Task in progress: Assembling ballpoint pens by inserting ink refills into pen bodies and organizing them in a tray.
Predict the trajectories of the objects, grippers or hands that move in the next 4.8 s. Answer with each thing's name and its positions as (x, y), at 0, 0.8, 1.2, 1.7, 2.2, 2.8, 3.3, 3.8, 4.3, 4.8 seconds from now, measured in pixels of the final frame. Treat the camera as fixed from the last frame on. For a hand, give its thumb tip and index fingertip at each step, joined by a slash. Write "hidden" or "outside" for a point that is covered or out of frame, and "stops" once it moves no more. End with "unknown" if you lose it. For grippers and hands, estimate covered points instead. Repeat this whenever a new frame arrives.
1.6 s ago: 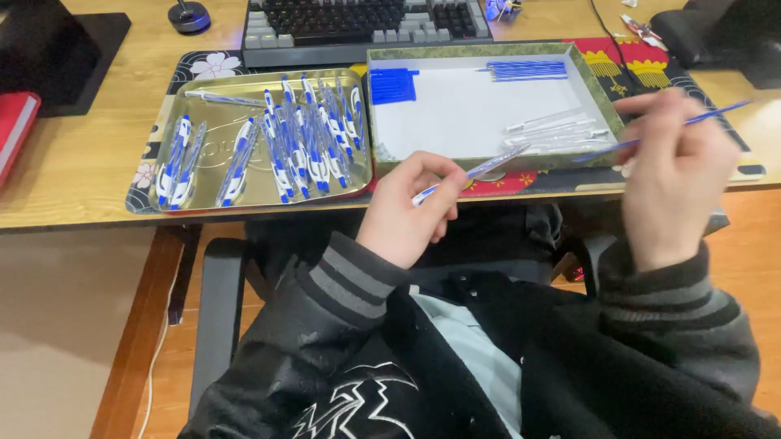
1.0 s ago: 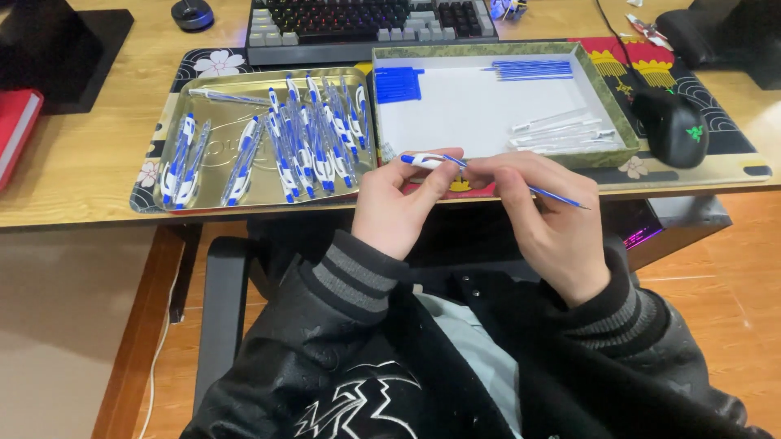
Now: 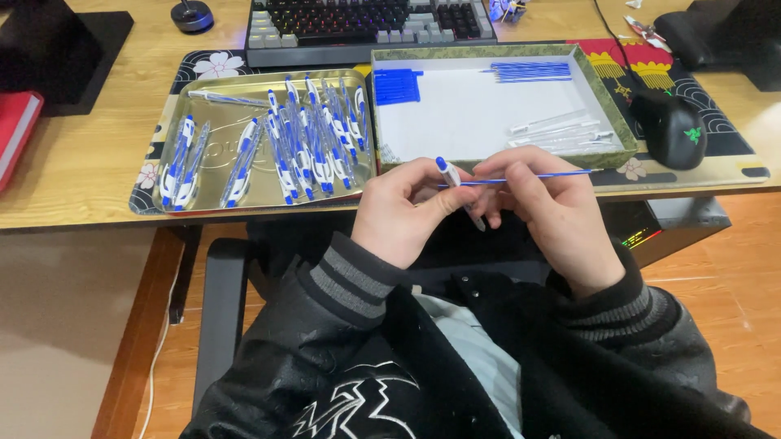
blue ink refill: (525, 178) (574, 166) (584, 175) (673, 137) (506, 76) (440, 30) (432, 42) (507, 63) (525, 172) (535, 184)
clear pen body with white clip: (461, 194) (467, 220) (476, 218) (478, 246) (473, 245) (466, 243) (468, 246) (462, 231) (464, 196) (463, 185)
blue pen plunger: (441, 162) (490, 186) (501, 196) (553, 138) (445, 102) (402, 73) (400, 80) hidden hidden hidden
left hand: (473, 194)/(470, 181) (492, 224)/(478, 215) (498, 235)/(482, 221) (501, 241)/(506, 234) (496, 235)/(501, 232) (487, 233)/(492, 231) (490, 237)/(495, 235) (474, 221)/(479, 209) (437, 169)/(437, 150) (433, 165)/(430, 153)
right hand: (513, 167)/(479, 173) (500, 174)/(493, 177) (504, 192)/(503, 188) (584, 128)/(577, 124) (463, 87)/(458, 97) (418, 56)/(421, 74) (417, 68)/(419, 83) (464, 93)/(471, 121) (481, 198)/(469, 184) (496, 218)/(481, 189)

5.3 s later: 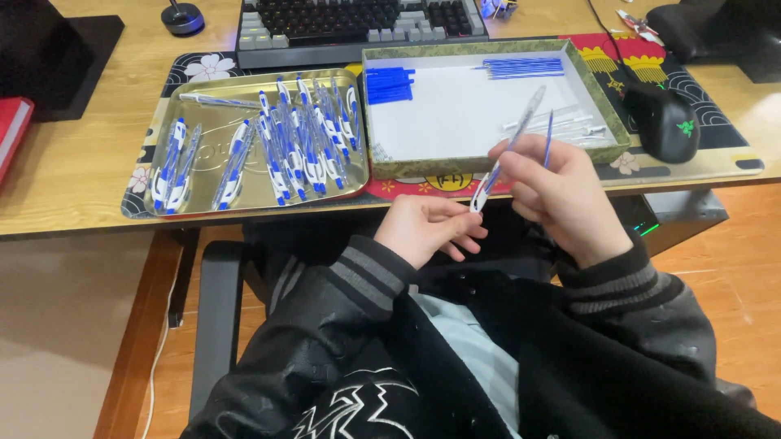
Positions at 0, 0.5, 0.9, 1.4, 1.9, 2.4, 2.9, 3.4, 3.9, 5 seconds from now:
blue ink refill: (549, 140) (593, 90) (628, 50) (636, 58) (594, 102) (609, 100) (538, 50) (403, 111) (396, 118) (527, 81)
clear pen body with white clip: (508, 149) (626, 28) (595, 66) (586, 88) (551, 117) (549, 121) hidden hidden hidden hidden
blue ink refill: (500, 161) (503, 162) (476, 132) (473, 128) (469, 126) (472, 128) (472, 144) (504, 169) (491, 149) (512, 76)
small metal spring: hidden (529, 125) (489, 88) (485, 82) (482, 78) (485, 80) (477, 94) hidden hidden hidden
left hand: (480, 218)/(484, 218) (473, 217)/(481, 212) (462, 196)/(470, 199) (458, 193)/(468, 194) (457, 192)/(467, 194) (459, 192)/(466, 195) (467, 208)/(478, 207) (480, 228)/(488, 224) (471, 216)/(479, 213) (415, 162)/(422, 150)
right hand: (504, 159)/(497, 161) outside/(686, 27) (594, 45)/(579, 70) (602, 76)/(577, 85) (570, 131)/(574, 137) (567, 132)/(583, 136) (472, 82)/(469, 98) (394, 146)/(396, 143) (380, 154)/(383, 149) (518, 88)/(519, 87)

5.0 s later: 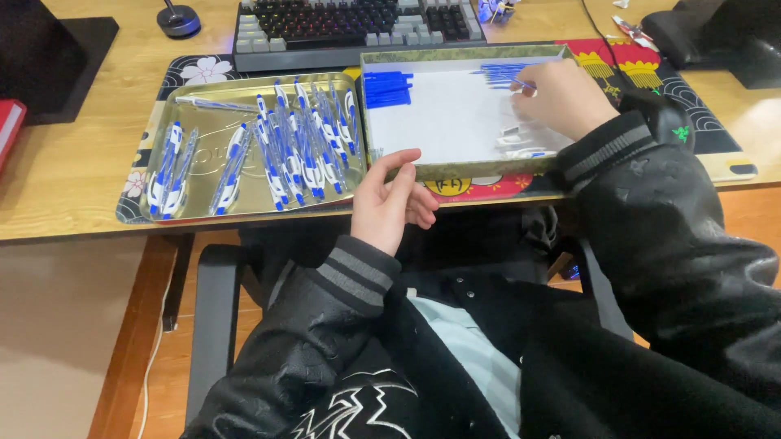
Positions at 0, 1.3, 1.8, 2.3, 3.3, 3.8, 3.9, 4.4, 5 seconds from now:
blue ink refill: (525, 85) (523, 87) (656, 55) (708, 83) (580, 154) (526, 175) (519, 174) (511, 176) (519, 157)
clear pen body with white clip: (181, 172) (185, 142) (191, 149) (186, 139) (369, 187) (440, 186) (450, 192) (445, 188) (450, 193)
blue pen plunger: hidden hidden hidden hidden (339, 111) (398, 133) (405, 142) (411, 148) (432, 159)
left hand: (415, 167)/(421, 155) (235, 148)/(227, 139) (207, 161)/(205, 153) (177, 162)/(169, 144) (357, 128)/(376, 165) (421, 160)/(427, 141) (432, 166)/(434, 151) (440, 177)/(428, 151) (455, 189)/(450, 169)
right hand: (516, 92)/(517, 91) (514, 92)/(521, 79) (649, 52)/(651, 55) (703, 71)/(688, 69) (578, 121)/(525, 129) (484, 171)/(475, 166) (480, 174)/(472, 169) (467, 177)/(459, 174) (482, 168)/(466, 180)

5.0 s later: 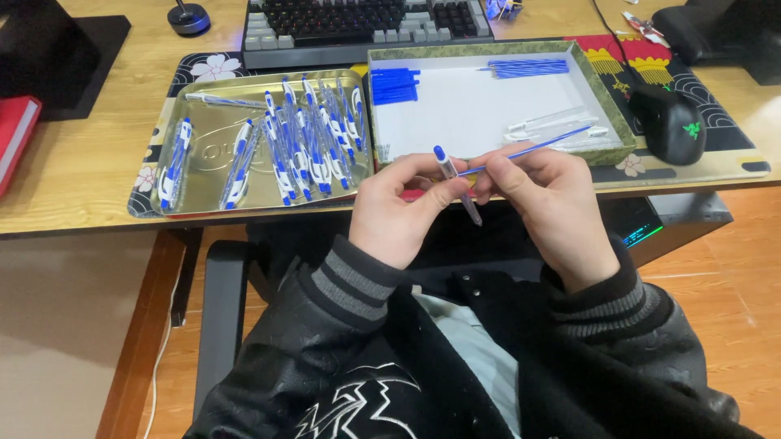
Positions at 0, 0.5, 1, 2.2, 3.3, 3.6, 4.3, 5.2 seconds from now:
blue ink refill: (527, 150) (508, 147) (546, 137) (421, 38) (411, 26) (453, 34) (499, 67) (430, 129)
clear pen body with white clip: (458, 185) (458, 208) (469, 223) (465, 253) (460, 245) (439, 224) (453, 98) (388, 158)
blue pen plunger: (439, 152) (477, 159) (492, 174) (400, 76) (394, 80) hidden hidden hidden
left hand: (463, 182)/(457, 162) (479, 198)/(474, 187) (487, 218)/(487, 206) (481, 237)/(489, 226) (471, 223)/(479, 193) (442, 179)/(453, 170) (451, 180)/(463, 183) (444, 171)/(447, 174)
right hand: (490, 161)/(474, 174) (477, 169)/(477, 185) (504, 155)/(496, 162) (416, 66)/(420, 74) (421, 52)/(406, 62) (440, 72)/(425, 86) (461, 111)/(455, 112) (421, 163)/(419, 151)

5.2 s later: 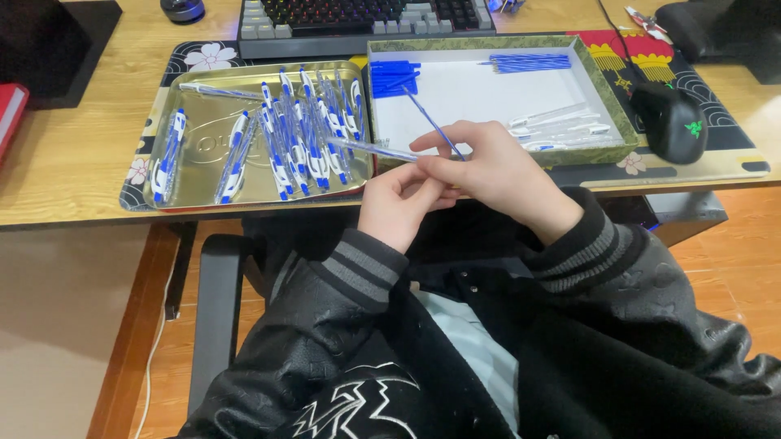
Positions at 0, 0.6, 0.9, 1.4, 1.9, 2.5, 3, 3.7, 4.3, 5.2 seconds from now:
blue ink refill: (433, 123) (460, 94) (477, 82) (514, 32) (567, 23) (439, 130) (410, 156) (464, 77) (475, 54) (544, 82)
clear pen body with white clip: (390, 152) (417, 88) (452, 69) (467, 22) (585, 31) (469, 128) (429, 161) (503, 71) (506, 80) (555, 125)
blue ink refill: hidden hidden (451, 92) (451, 117) (447, 105) (530, 186) (527, 186) (452, 105) (486, 65) hidden
left hand: (447, 167)/(450, 169) (429, 155)/(442, 151) (433, 157)/(442, 144) (445, 173)/(446, 161) (440, 171)/(442, 156) (487, 233)/(491, 220) (483, 232)/(489, 220) (433, 159)/(441, 154) (443, 170)/(468, 162) (439, 171)/(460, 164)
right hand: (424, 158)/(422, 145) (442, 113)/(427, 126) (460, 101)/(446, 100) (470, 32)/(464, 42) (500, 60)/(476, 47) (432, 143)/(428, 138) (431, 145)/(403, 142) (421, 99)/(398, 108) (479, 67)/(474, 54) (548, 94)/(556, 96)

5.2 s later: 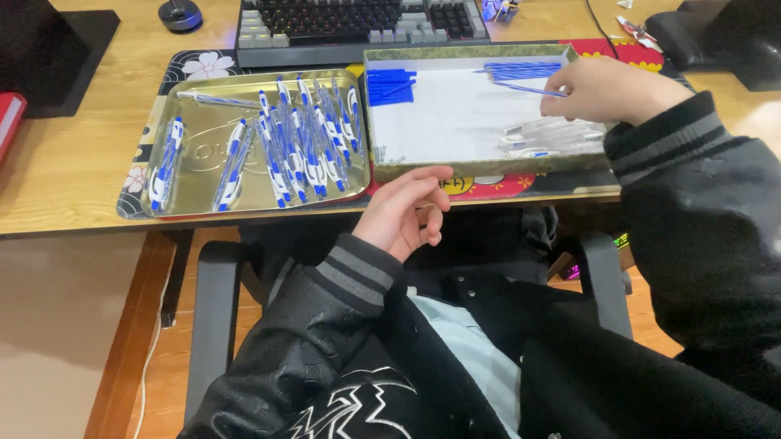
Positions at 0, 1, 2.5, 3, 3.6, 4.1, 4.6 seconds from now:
blue ink refill: (537, 90) (628, 69) (630, 102) (611, 110) (618, 102) (746, 118) (659, 134)
clear pen body with white clip: (236, 168) (236, 168) (236, 168) (246, 145) (239, 150) (248, 104) (403, 134)
black computer mouse: hidden (650, 123) (650, 110) (637, 111) (637, 109) (647, 123) (647, 123)
left hand: (435, 178)/(456, 171) (436, 179)/(454, 174) (264, 141)/(250, 133) (251, 146)/(245, 143) (243, 159)/(229, 157) (245, 117)/(238, 131) (381, 138)/(387, 119)
right hand: (541, 102)/(549, 104) (634, 72)/(635, 58) (623, 104)/(639, 85) (598, 111)/(610, 89) (619, 96)/(626, 82) (758, 106)/(726, 88) (629, 120)/(637, 109)

